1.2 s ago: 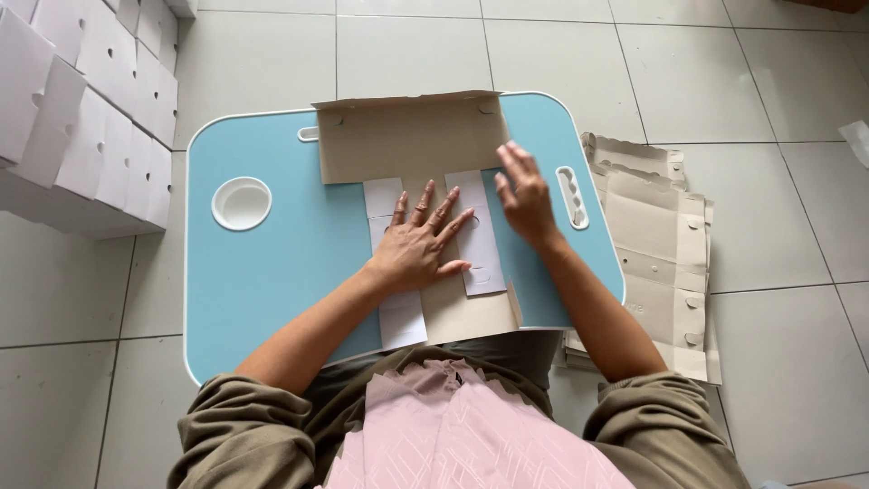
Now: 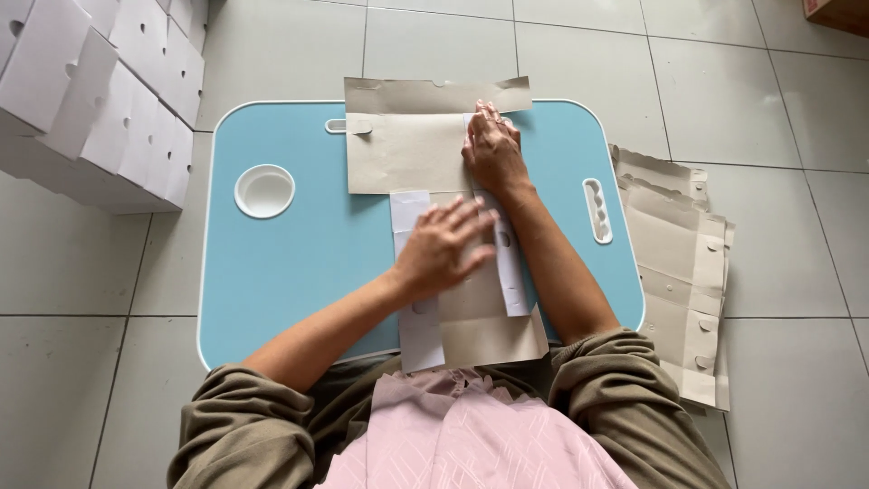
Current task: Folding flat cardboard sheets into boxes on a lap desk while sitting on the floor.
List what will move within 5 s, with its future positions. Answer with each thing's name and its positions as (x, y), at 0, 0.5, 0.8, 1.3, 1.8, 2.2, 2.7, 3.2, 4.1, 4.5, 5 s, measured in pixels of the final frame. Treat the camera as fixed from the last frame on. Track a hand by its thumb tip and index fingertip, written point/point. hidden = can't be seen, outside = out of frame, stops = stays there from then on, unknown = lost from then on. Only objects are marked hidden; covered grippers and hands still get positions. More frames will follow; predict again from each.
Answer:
die-cut cardboard box blank: (441, 211) (447, 224) (450, 227) (454, 226) (454, 228) (452, 225) stops
left hand: (494, 253)/(498, 212) (364, 146)/(347, 112) (400, 151)/(409, 127) (421, 159)/(380, 109) (426, 145)/(408, 108) (425, 142)/(407, 112) (423, 146)/(406, 116) (426, 144)/(409, 114) (408, 281)/(395, 237) (445, 339)/(424, 288) (444, 329)/(430, 292)
right hand: (466, 138)/(473, 135) (470, 138)/(473, 137) (473, 137)/(472, 133) (463, 137)/(527, 92) (464, 141)/(476, 111) (464, 136)/(476, 113) (453, 125)/(472, 111) (514, 108)/(525, 81) (489, 343)/(501, 287) (487, 339)/(500, 287) (498, 328)/(517, 312)

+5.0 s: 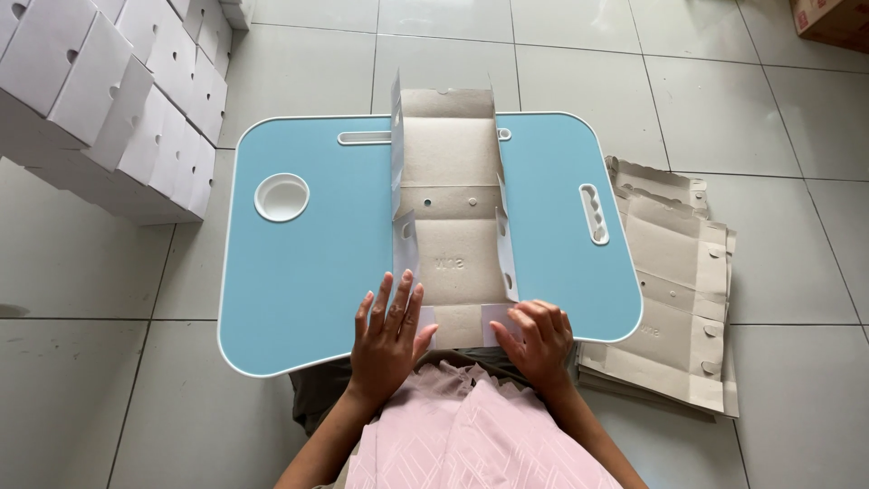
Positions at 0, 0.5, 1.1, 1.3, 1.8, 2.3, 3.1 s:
die-cut cardboard box blank: (449, 220) (452, 222) (454, 220) (455, 218) (453, 220) (439, 230) (429, 229)
left hand: (437, 322)/(423, 285) (434, 342)/(424, 328) (431, 342)/(415, 323) (422, 337)/(415, 321) (410, 330)/(412, 312) (399, 300)/(398, 292) (468, 332)/(459, 315)
right hand: (490, 324)/(508, 308) (487, 342)/(500, 322) (490, 343)/(501, 319) (490, 343)/(502, 319) (495, 346)/(502, 323) (504, 310)/(500, 298) (483, 304)/(483, 284)

